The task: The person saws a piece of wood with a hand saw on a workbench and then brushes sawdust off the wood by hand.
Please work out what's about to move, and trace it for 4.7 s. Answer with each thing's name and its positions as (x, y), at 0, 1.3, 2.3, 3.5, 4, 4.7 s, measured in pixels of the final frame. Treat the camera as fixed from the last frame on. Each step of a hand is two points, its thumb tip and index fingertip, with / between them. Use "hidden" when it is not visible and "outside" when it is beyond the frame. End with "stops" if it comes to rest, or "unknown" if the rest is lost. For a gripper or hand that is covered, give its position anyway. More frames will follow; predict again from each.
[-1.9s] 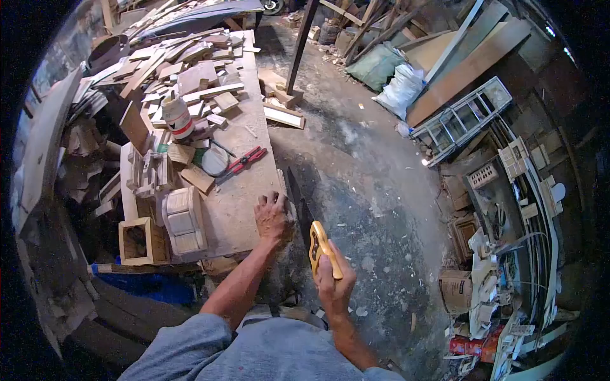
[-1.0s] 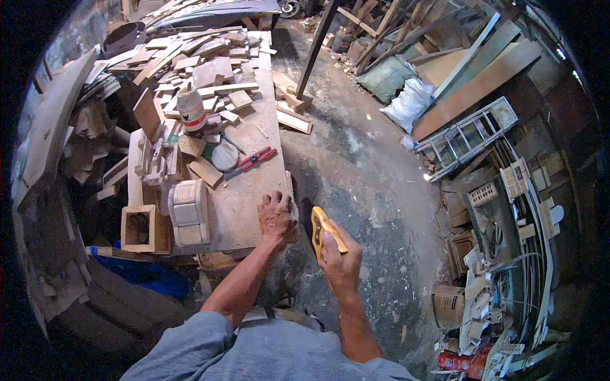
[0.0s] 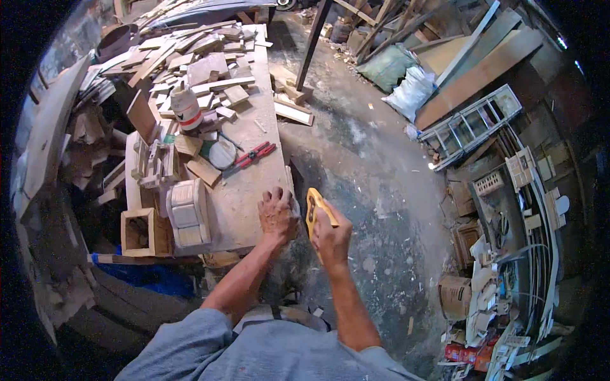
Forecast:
right hand: (323, 216)/(321, 204) (318, 218)/(317, 207) (316, 215)/(319, 206) (311, 191)/(305, 201) (323, 203)/(325, 196) (306, 213)/(314, 201)

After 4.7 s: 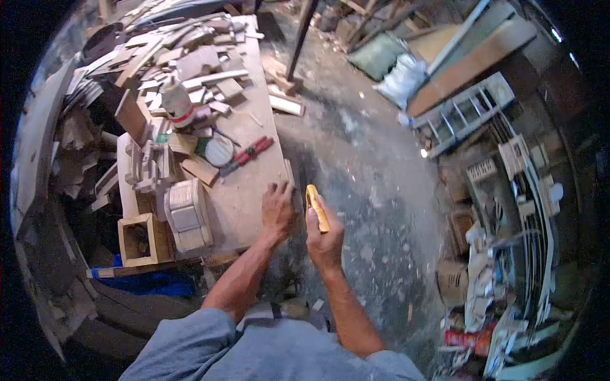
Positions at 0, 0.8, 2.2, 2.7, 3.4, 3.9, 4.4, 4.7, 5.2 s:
hand saw with yellow handle: (311, 197) (315, 226) (317, 225) (317, 225) (314, 207) (317, 199) (308, 190) (324, 239) (334, 202)
right hand: (312, 209)/(320, 196) (320, 247)/(328, 230) (322, 247)/(329, 231) (322, 244)/(329, 227) (321, 218)/(327, 204) (326, 223)/(326, 211) (308, 196)/(310, 187) (334, 269)/(335, 252) (350, 218)/(346, 208)

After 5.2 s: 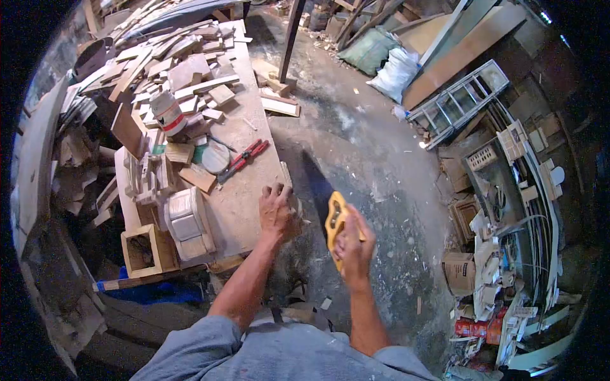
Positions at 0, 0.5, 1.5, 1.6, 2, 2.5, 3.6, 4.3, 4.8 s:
hand saw with yellow handle: (331, 202) (329, 219) (318, 202) (319, 200) (323, 212) (323, 221) (327, 247) (320, 258) (344, 282)
right hand: (347, 217)/(344, 207) (339, 246)/(340, 230) (327, 217)/(327, 201) (329, 218)/(329, 202) (330, 221)/(330, 206) (331, 227)/(331, 210) (338, 279)/(341, 259) (330, 291)/(334, 271) (352, 319)/(355, 298)

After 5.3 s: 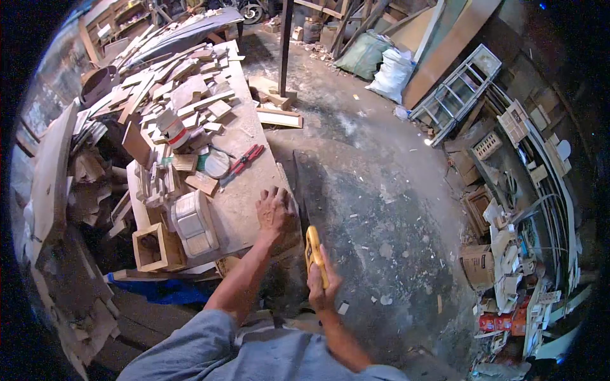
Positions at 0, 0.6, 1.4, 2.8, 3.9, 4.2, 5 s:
hand saw with yellow handle: (309, 231) (310, 246) (308, 212) (358, 241) (389, 269) (394, 246) (362, 261)
round wooden disc: (286, 206) (287, 205) (286, 206) (279, 215) (279, 210) (277, 217) (270, 216)
left hand: (286, 198)/(285, 195) (285, 198)/(282, 194) (288, 202)/(288, 193) (298, 139)/(291, 128) (287, 217)/(267, 189) (290, 234)/(261, 199) (261, 227)/(235, 205)
right hand: (314, 265)/(321, 243) (317, 282)/(323, 262) (314, 246)/(320, 227) (375, 274)/(374, 257) (398, 282)/(398, 273) (404, 261)/(404, 251) (371, 278)/(374, 268)

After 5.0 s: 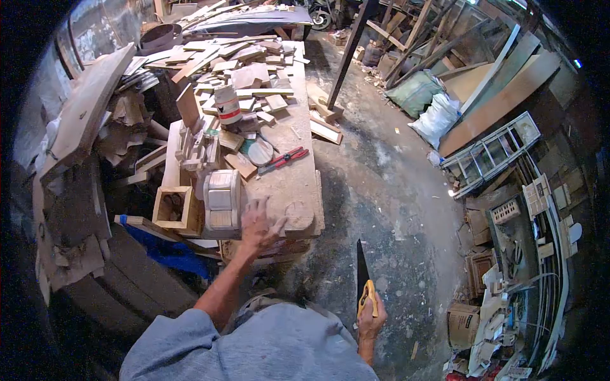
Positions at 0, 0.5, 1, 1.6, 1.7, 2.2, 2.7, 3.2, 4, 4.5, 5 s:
hand saw with yellow handle: (365, 283) (360, 290) (366, 294) (369, 285) (368, 281) (361, 276) (333, 235) (325, 232) stops
round wooden disc: (297, 215) (296, 213) (316, 178) (308, 214) stops
left hand: (285, 222)/(268, 195) (295, 220)/(286, 192) (317, 192)/(318, 165) (299, 219)/(286, 195) (309, 226)/(294, 198) (307, 229)/(304, 195) (312, 222)/(313, 197) (309, 221)/(314, 197) (303, 218)/(303, 198) (288, 214)/(292, 202) (296, 232)/(303, 197)
right hand: (368, 300)/(373, 293) (362, 307)/(369, 300) (367, 312)/(373, 305) (370, 300)/(376, 294) (369, 298)/(376, 291) (362, 299)/(370, 288) (325, 274)/(337, 261) (314, 266)/(328, 254) stops

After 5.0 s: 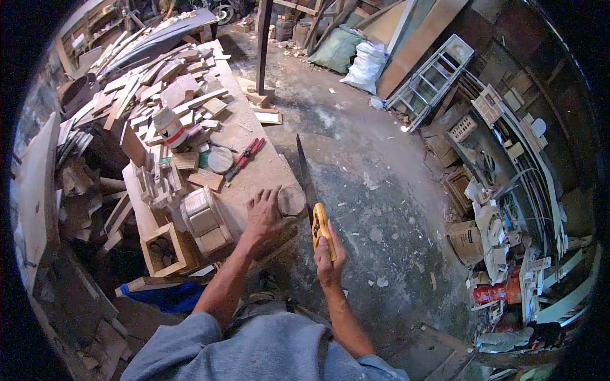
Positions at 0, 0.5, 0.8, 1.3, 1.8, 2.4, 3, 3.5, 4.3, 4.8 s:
hand saw with yellow handle: (315, 206) (315, 205) (315, 208) (313, 220) (325, 216) (336, 224) (338, 229) (323, 224) (323, 220) (319, 224)
left hand: (287, 220)/(279, 185) (300, 201)/(289, 182) (301, 199)/(291, 182) (295, 199)/(291, 182) (281, 190)/(279, 178) (404, 378)/outside (364, 280)/(359, 287) (300, 213)/(281, 187) (298, 198)/(287, 180) (301, 198)/(293, 184)
right hand: (323, 239)/(328, 222) (322, 240)/(328, 222) (323, 243)/(328, 226) (324, 257)/(328, 239) (335, 253)/(339, 235) (347, 260)/(351, 244) (347, 271)/(353, 253) (334, 260)/(337, 244) (334, 257)/(337, 239) (328, 261)/(333, 243)

